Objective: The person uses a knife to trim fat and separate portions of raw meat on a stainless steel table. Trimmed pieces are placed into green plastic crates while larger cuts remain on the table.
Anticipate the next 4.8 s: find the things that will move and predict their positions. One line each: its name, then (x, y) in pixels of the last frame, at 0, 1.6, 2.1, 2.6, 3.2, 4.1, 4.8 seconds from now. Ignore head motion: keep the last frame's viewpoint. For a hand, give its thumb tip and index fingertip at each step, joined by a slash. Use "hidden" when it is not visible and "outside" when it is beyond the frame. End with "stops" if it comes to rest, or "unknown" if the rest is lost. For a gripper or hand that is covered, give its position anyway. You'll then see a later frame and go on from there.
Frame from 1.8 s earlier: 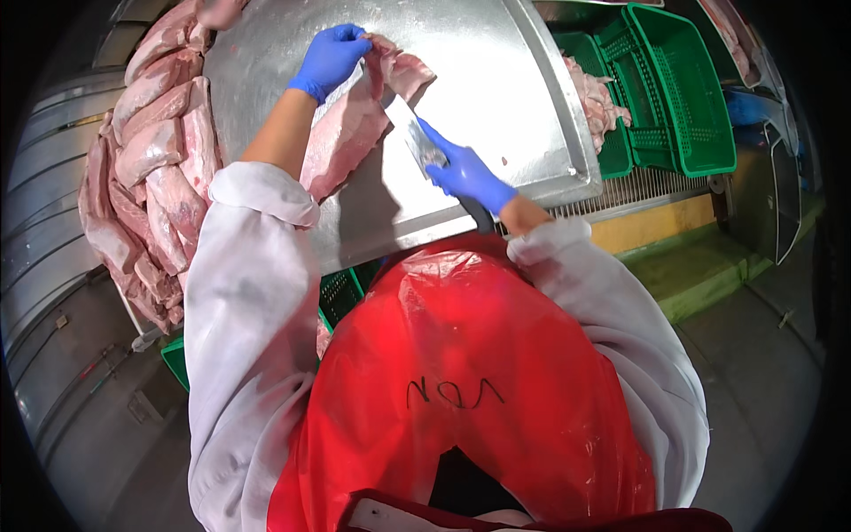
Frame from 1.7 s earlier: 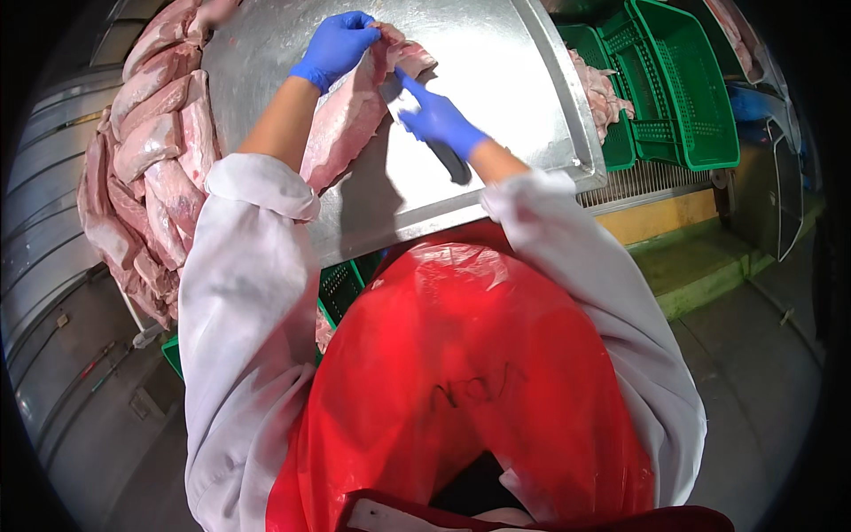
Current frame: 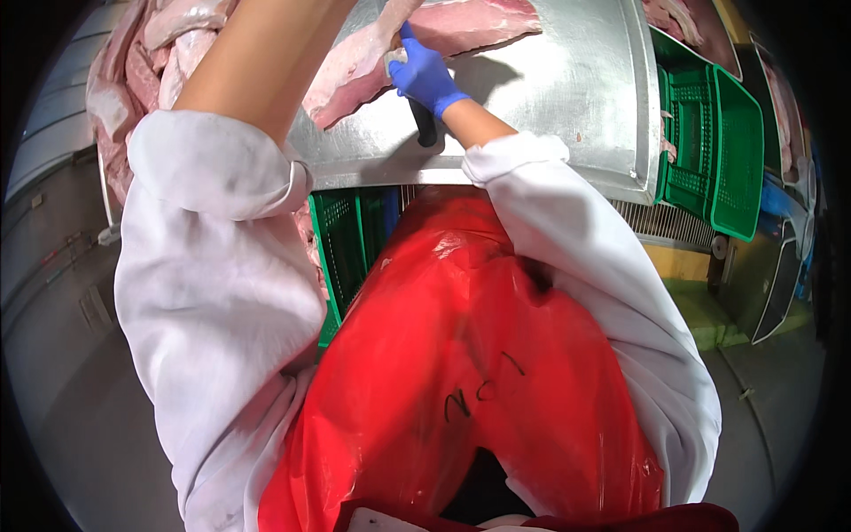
large black-handled knife: (402, 72) (331, 101) (298, 133) (265, 174) (509, 139) (510, 124) (577, 64)
long strip of pork fat: (395, 13) hidden hidden outside (506, 75) (532, 67) (563, 63)
right hand: (391, 62)/(399, 21) (330, 116)/(337, 74) (296, 145)/(300, 100) (294, 190)/(257, 151) (545, 170)/(518, 124) (525, 138)/(505, 101) (590, 96)/(587, 57)

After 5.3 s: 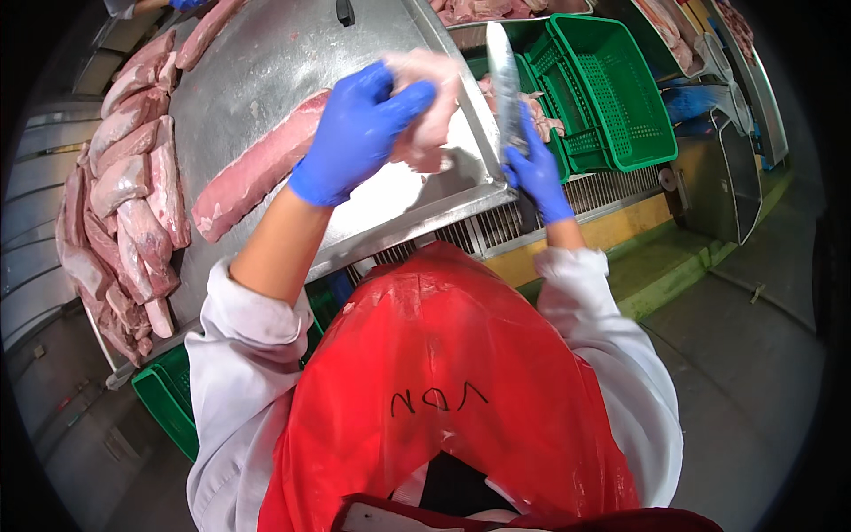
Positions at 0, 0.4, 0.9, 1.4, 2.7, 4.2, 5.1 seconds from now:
large black-handled knife: (508, 113) (619, 188) (370, 163) (217, 194) (251, 182) (263, 246) (375, 102)
long strip of pork fat: (425, 106) (498, 75) hidden hidden hidden hidden hidden
small meat scrap: hidden hidden hidden hidden (210, 225) (223, 251) hidden
left hand: (427, 90)/(424, 86) (471, 85)/(467, 80) (255, 285)/(250, 279) (249, 344)/(235, 342) (228, 217)/(223, 218) (217, 263)/(217, 264) (217, 274)/(202, 262)
right hand: (506, 151)/(521, 109) (604, 209)/(633, 184) (383, 182)/(373, 137) (236, 186)/(207, 188) (264, 194)/(243, 160) (286, 248)/(259, 229) (372, 121)/(382, 81)

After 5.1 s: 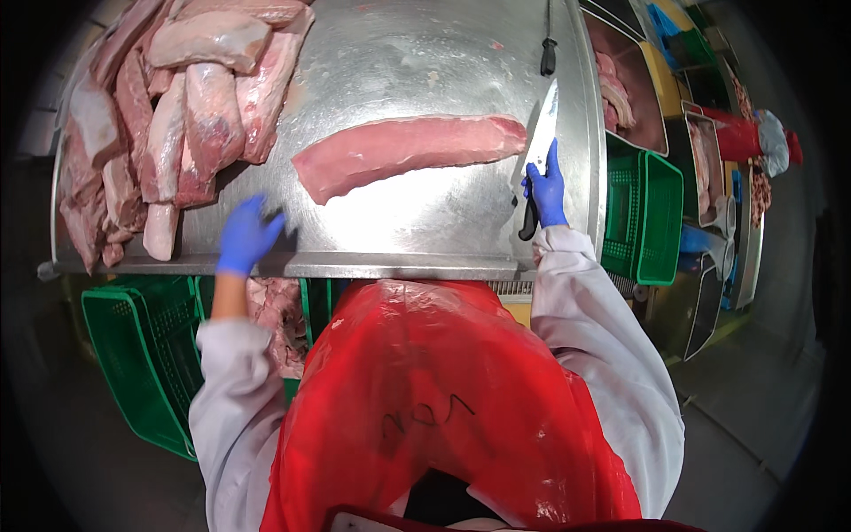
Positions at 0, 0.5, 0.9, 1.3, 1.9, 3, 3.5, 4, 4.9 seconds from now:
large black-handled knife: (539, 153) (559, 212) (547, 188) (504, 126) (492, 157) (427, 176) (396, 202) (387, 260) (457, 207)
long pink pork loin: (406, 146) (423, 168) (419, 165) (410, 170) (402, 169) (416, 163) (419, 184) (412, 190) (410, 186)
long pink meat strip: hidden hidden hidden hidden (497, 119) (526, 92) (470, 140) (213, 333) hidden
left hand: (282, 218)/(262, 195) (486, 129)/(479, 102) (488, 124)/(489, 119) (477, 116)/(479, 112) (485, 110)/(484, 107) (558, 68)/(548, 66) (584, 24)/(573, 21) unknown
right hand: (529, 166)/(553, 141) (547, 226)/(577, 205) (540, 199)/(561, 176) (503, 151)/(516, 121) (486, 175)/(494, 141) (429, 177)/(437, 141) (400, 222)/(402, 181) (391, 273)/(384, 229) (464, 220)/(461, 179)

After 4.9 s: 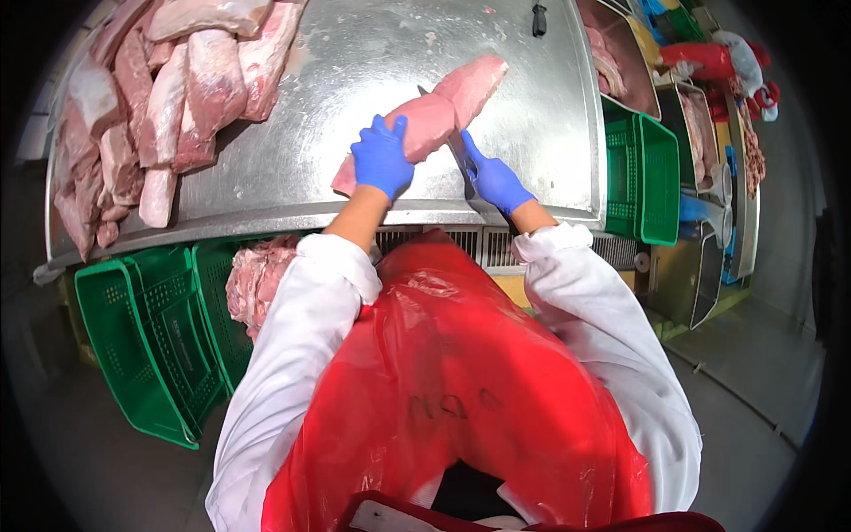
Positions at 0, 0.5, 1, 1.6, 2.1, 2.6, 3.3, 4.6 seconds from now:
large black-handled knife: (461, 157) (509, 199) (595, 188) (433, 113) (394, 155) (460, 209) (570, 188) (527, 167)
long pink pork loin: (415, 130) (421, 103) hidden hidden hidden hidden hidden hidden
tapered pork loin portion: (472, 86) (472, 86) (428, 97) (426, 123) (421, 112) (421, 112) (488, 90) hidden
left hand: (409, 162)/(395, 119) (411, 98)/(396, 74) (449, 59)/(458, 62) (376, 163)/(371, 166) (368, 154)/(367, 158) (312, 191)/(304, 195) (490, 84)/(481, 61) (218, 91)/(241, 58)
right hand: (469, 170)/(465, 129) (530, 227)/(525, 190) (594, 214)/(605, 185) (443, 131)/(437, 94) (407, 169)/(398, 135) (497, 232)/(480, 192) (569, 212)/(579, 181) (516, 197)/(538, 167)

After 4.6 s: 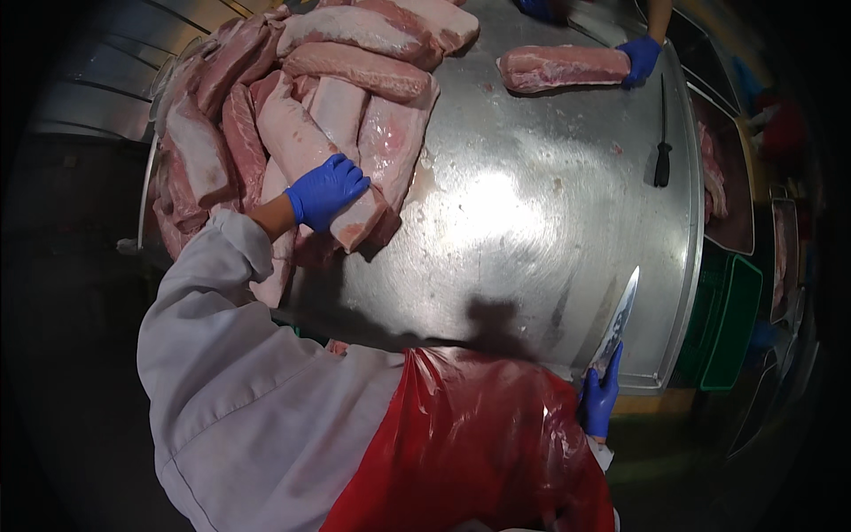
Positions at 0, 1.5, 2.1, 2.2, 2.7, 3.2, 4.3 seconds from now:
large black-handled knife: (612, 343) (631, 327) (589, 201) (588, 176) (586, 182) (580, 245) (637, 407)
fat-covered pork loin: (316, 157) (534, 264) (561, 267) (561, 267) (561, 267) (561, 267) (541, 241)
left hand: (339, 210)/(364, 179) (541, 223)/(502, 187) (555, 234)/(555, 187) (556, 236)/(557, 188) (562, 239)/(562, 191) (558, 226)/(554, 180) (561, 236)/(539, 196)
right hand: (594, 370)/(622, 344) (624, 340)/(639, 311) (589, 213)/(597, 179) (588, 195)/(596, 162) (587, 204)/(588, 172) (581, 260)/(585, 221) (624, 424)/(651, 399)

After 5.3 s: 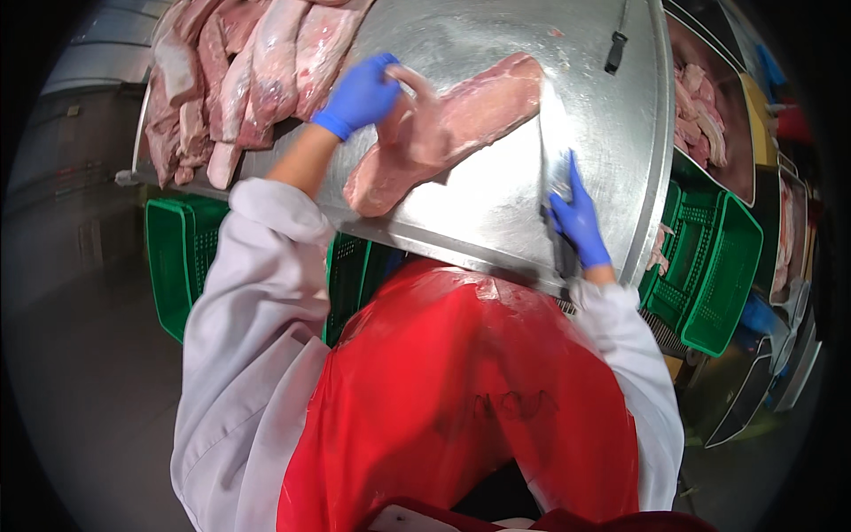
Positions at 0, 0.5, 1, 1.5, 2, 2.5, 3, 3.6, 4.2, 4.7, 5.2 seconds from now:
large black-handled knife: (553, 186) (431, 183) (381, 166) (359, 206) (463, 52) (522, 135) (489, 151) (580, 152) (503, 141) (488, 188) (491, 237)
fat-covered pork loin: (449, 130) (449, 130) (449, 130) (449, 130) (440, 133) (471, 153) (461, 161) stops
wide strip of fatty meat: (412, 109) (363, 78) (308, 102) (193, 193) hidden hidden hidden hidden hidden hidden hidden
small sliver of fat: hidden hidden hidden hidden hidden hidden hidden (469, 145) (439, 150) stops
left hand: (406, 82)/(411, 75) (355, 60)/(364, 51) (285, 74)/(296, 58) (126, 232)/(132, 195) (276, 261)/(264, 249) (405, 159)/(403, 147) (349, 179)/(346, 176) (475, 165)/(462, 155) (447, 157)/(443, 162) (444, 151)/(443, 154) (437, 154)/(435, 155)
right hand: (551, 196)/(569, 157) (429, 187)/(418, 144) (399, 186)/(383, 150) (379, 219)/(355, 190) (480, 72)/(461, 36) (520, 146)/(508, 101) (510, 165)/(471, 133) (600, 196)/(581, 134) (509, 166)/(504, 116) (515, 208)/(484, 167) (513, 271)/(501, 224)

